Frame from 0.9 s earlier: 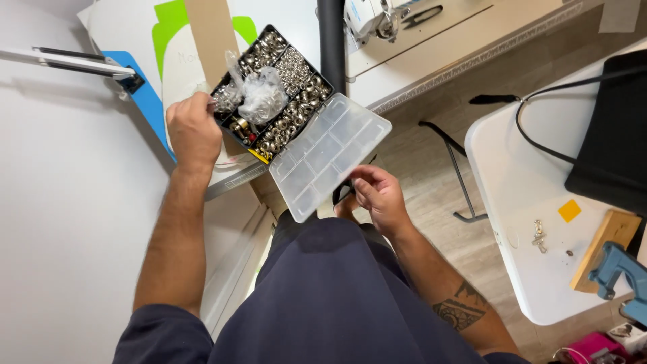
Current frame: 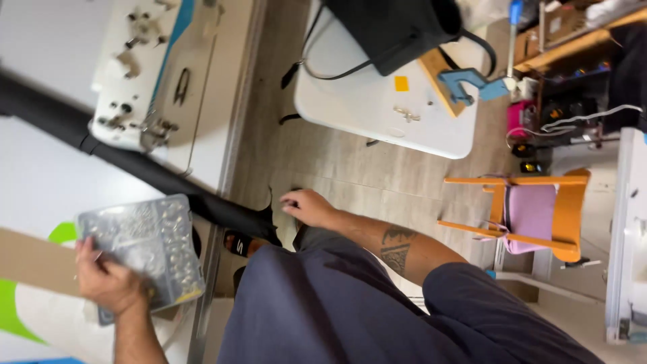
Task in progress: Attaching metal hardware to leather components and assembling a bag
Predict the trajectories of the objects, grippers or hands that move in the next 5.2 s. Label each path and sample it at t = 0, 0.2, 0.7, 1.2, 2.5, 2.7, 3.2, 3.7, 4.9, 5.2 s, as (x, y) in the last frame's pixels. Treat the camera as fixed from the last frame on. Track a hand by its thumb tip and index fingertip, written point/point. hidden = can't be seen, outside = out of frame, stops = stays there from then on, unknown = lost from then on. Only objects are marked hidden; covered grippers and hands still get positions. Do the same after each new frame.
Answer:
clear plastic hardware organizer box: (139, 256) (144, 246) (188, 243) stops
long black leather strap: (489, 53) (489, 53) (489, 53) (489, 53) (489, 53) (489, 53) (489, 53) (489, 53) (521, 50) (542, 44)
small rectangular metal ring: hidden hidden hidden (448, 176) hidden hidden (445, 122) hidden (461, 124) (461, 124)
thin silver metal piece: hidden hidden hidden hidden (454, 133) (461, 131) (464, 124) (482, 117) (501, 143) (512, 131)
left hand: (102, 259)/(94, 238) (114, 250)/(117, 243) (319, 201)/(312, 186) (440, 183)/(441, 164) (406, 134)/(403, 129) (426, 135)/(425, 126) (437, 125)/(439, 124) (477, 118)/(476, 116) outside outside
right hand: (284, 209)/(279, 202) (363, 208)/(359, 211) (394, 198)/(394, 202) (442, 174)/(438, 174) (453, 133)/(450, 131) (461, 134)/(456, 129) (467, 132)/(462, 124) (486, 116)/(485, 113) (508, 142)/(501, 145) (519, 133)/(515, 133)

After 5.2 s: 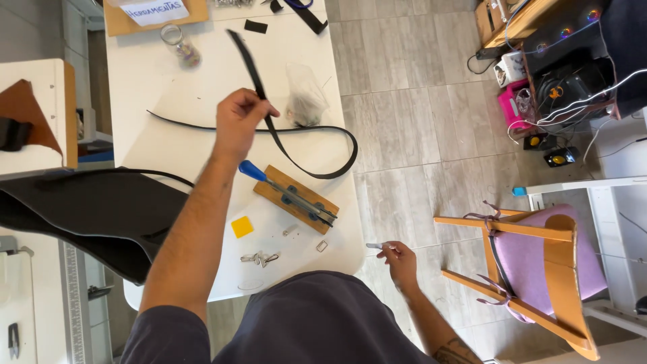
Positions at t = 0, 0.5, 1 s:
long black leather strap: (354, 144) (360, 142) (339, 133)
black leather bag: (91, 217) (91, 217) (129, 265)
thin silver metal piece: (376, 246) (361, 242) (353, 223)
left hand: (270, 104)/(262, 109) (353, 185)/(351, 179) (213, 290)/(178, 270)
right hand: (383, 247)/(382, 245) (371, 237)/(372, 238) (363, 217)/(362, 218)

